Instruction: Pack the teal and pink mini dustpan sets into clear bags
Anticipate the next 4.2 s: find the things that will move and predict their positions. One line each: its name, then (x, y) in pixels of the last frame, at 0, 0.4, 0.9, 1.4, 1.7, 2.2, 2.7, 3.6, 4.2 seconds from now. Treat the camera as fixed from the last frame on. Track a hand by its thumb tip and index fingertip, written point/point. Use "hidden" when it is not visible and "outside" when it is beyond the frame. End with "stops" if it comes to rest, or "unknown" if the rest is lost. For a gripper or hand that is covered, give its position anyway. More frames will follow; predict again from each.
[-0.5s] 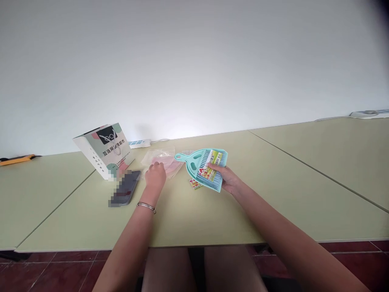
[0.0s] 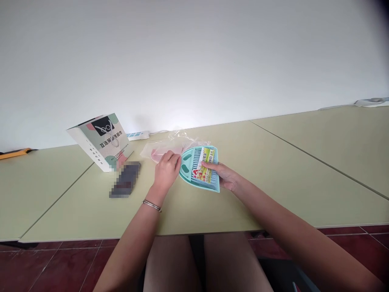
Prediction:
teal mini dustpan: (199, 167) (199, 168) (204, 162) (209, 158) (208, 158) (190, 186) (188, 207) (189, 204) (201, 195)
teal mini brush: (192, 163) (194, 160) (198, 154) (203, 151) (203, 150) (186, 174) (184, 194) (187, 192) (195, 181)
colorful paper label: (204, 164) (201, 168) (206, 166) (209, 161) (206, 159) (186, 183) (184, 204) (185, 206) (191, 198)
clear plastic bag: (177, 146) (187, 156) (195, 153) (204, 151) (205, 153) (188, 184) (186, 207) (188, 202) (199, 195)
left hand: (179, 159)/(180, 160) (187, 165)/(189, 165) (200, 172)/(203, 173) (191, 157)/(195, 157) (203, 170)/(196, 161) (177, 195)/(175, 186) (174, 216)/(170, 206) (171, 226)/(175, 226) (172, 220)/(165, 208)
right hand: (200, 164)/(197, 163) (198, 165)/(197, 161) (203, 162)/(203, 159) (209, 157)/(212, 154) (210, 156)/(212, 153) (213, 191)/(215, 195) (216, 234)/(205, 229) (217, 215)/(210, 214) (224, 196)/(230, 181)

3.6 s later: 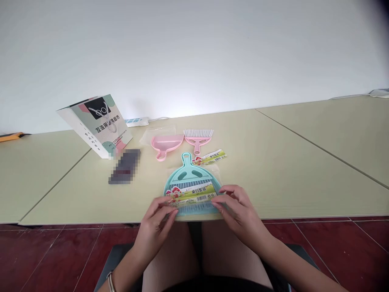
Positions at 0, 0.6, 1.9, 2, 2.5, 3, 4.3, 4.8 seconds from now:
teal mini dustpan: (191, 191) (205, 182) (254, 142) stops
teal mini brush: (190, 179) (198, 168) (249, 136) stops
pink mini dustpan: (167, 144) (167, 144) (202, 154) (205, 174) (191, 160) (195, 163) (187, 165) (192, 163)
pink mini brush: (198, 139) (198, 139) (198, 139) (198, 139) (198, 139) (203, 136) (192, 159) (191, 157)
colorful paper label: (191, 194) (201, 186) (252, 144) stops
clear plastic bag: (191, 190) (205, 182) (256, 145) stops
left hand: (172, 211)/(176, 212) (173, 206)/(166, 194) (165, 158)/(163, 148) (169, 168)/(170, 155) (173, 147)/(180, 141) (185, 150)/(188, 146) (182, 142)/(185, 146) (190, 149)/(186, 150)
right hand: (219, 202)/(213, 201) (230, 183)/(236, 169) (211, 126)/(205, 134) (202, 131)/(195, 146) (201, 147)/(197, 143) (204, 145)/(203, 144) (200, 142)/(200, 148) (199, 142)/(203, 140)

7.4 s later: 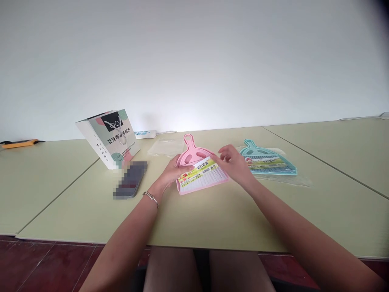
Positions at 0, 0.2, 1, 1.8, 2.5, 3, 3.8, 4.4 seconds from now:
pink mini dustpan: (200, 170) (199, 165) (202, 163) (224, 151) (222, 162) (206, 163) (203, 167) (203, 167)
pink mini brush: (196, 161) (194, 155) (195, 154) (216, 146) (213, 158) (200, 156) (199, 161) (200, 162)
colorful paper label: (198, 171) (196, 165) (200, 163) (229, 149) (228, 158) (208, 160) (204, 171) (203, 175)
clear plastic bag: (165, 148) (165, 148) (165, 148) (214, 185) (185, 167) (190, 149) (199, 156) (201, 158)
left hand: (196, 168)/(192, 158) (195, 162)/(188, 152) (197, 159)/(188, 154) (191, 168)/(188, 160) (177, 167)/(178, 170) (188, 161)/(189, 164) (192, 164)/(193, 168) (193, 164)/(192, 169)
right hand: (210, 156)/(218, 153) (212, 155)/(214, 154) (203, 164)/(203, 160) (230, 149)/(228, 145) (228, 156)/(223, 152) (212, 161)/(211, 158) (205, 170)/(204, 163) (205, 175)/(203, 165)

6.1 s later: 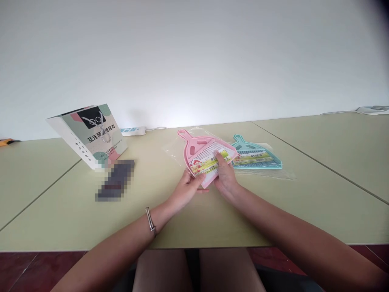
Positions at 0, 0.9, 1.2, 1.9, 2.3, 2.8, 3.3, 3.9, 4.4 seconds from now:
pink mini dustpan: (207, 158) (191, 185) (193, 187) (199, 204) (199, 215) (193, 204) (184, 161) (182, 171) (188, 161)
pink mini brush: (201, 150) (189, 176) (189, 179) (195, 194) (194, 203) (190, 195) (178, 157) (176, 166) (180, 157)
colorful paper label: (210, 162) (189, 188) (193, 189) (196, 211) (197, 223) (191, 213) (184, 174) (183, 178) (195, 168)
clear plastic bag: (198, 151) (189, 182) (193, 189) (198, 205) (198, 215) (193, 206) (182, 165) (183, 175) (190, 162)
left hand: (204, 175)/(202, 165) (175, 190)/(176, 194) (172, 197)/(159, 180) (181, 247)/(190, 238) (175, 246)/(185, 251) (175, 218)/(162, 194) (167, 177)/(164, 173) (171, 165)/(164, 152) (177, 168)/(172, 167)
right hand: (214, 152)/(216, 151) (215, 198)/(210, 171) (215, 191)/(221, 177) (237, 246)/(224, 233) (242, 240)/(236, 244) (223, 213)/(227, 203) (212, 171)/(211, 166) (207, 165)/(203, 161) (202, 167)/(209, 165)

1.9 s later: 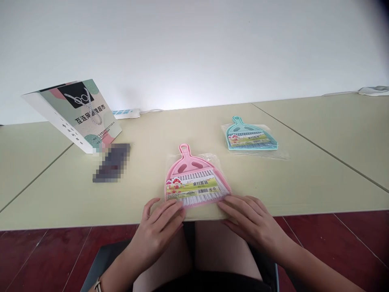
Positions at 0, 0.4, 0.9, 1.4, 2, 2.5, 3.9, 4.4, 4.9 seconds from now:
pink mini dustpan: (195, 183) (195, 193) (190, 184) (178, 142) (177, 153) (184, 140) (184, 130) (184, 136) (149, 128)
pink mini brush: (192, 173) (191, 181) (187, 174) (174, 132) (172, 144) (177, 134) (179, 128) (185, 127) (198, 108)
colorful paper label: (192, 189) (193, 200) (188, 192) (179, 154) (179, 160) (192, 148) (201, 133) (220, 135) (220, 135)
clear plastic bag: (194, 182) (195, 191) (189, 185) (176, 144) (178, 155) (187, 141) (128, 125) stops
left hand: (178, 220)/(187, 213) (173, 220)/(182, 223) (173, 196)/(159, 176) (164, 158)/(160, 155) (167, 146)/(160, 134) (174, 149)/(169, 149) (175, 136)/(170, 130) (183, 147)/(181, 123) (151, 136)/(149, 133)
right hand: (230, 217)/(219, 207) (235, 212)/(229, 215) (218, 190)/(222, 182) (209, 151)/(208, 146) (204, 146)/(200, 143) (199, 148)/(206, 146) (196, 141)/(200, 136) (184, 137)/(177, 133) (197, 121)/(192, 120)

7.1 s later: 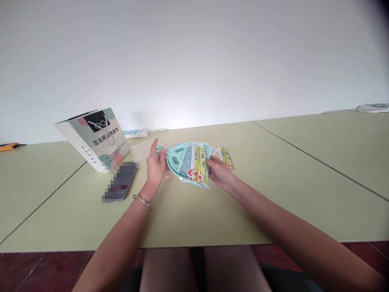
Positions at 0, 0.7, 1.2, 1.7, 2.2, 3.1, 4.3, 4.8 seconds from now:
teal mini dustpan: (189, 164) (218, 135) hidden (161, 154) hidden hidden (173, 185) (178, 185)
teal mini brush: (183, 160) (212, 131) hidden (200, 126) (217, 151) (192, 149) (193, 164) (190, 172)
colorful paper label: (199, 165) (256, 163) stops
clear plastic bag: (182, 161) (141, 155) stops
left hand: (165, 147)/(158, 139) (169, 146)/(162, 134) (177, 154)/(172, 141) (136, 138)/(133, 130) (161, 144)/(167, 142) (171, 148)/(175, 147) (176, 158)/(180, 154) (178, 154)/(181, 159)
right hand: (199, 158)/(201, 159) (229, 135)/(233, 135) (193, 157)/(192, 146) (205, 126)/(206, 124) (222, 139)/(223, 147) (193, 162)/(199, 145) (208, 153)/(210, 156) (198, 162)/(201, 164)

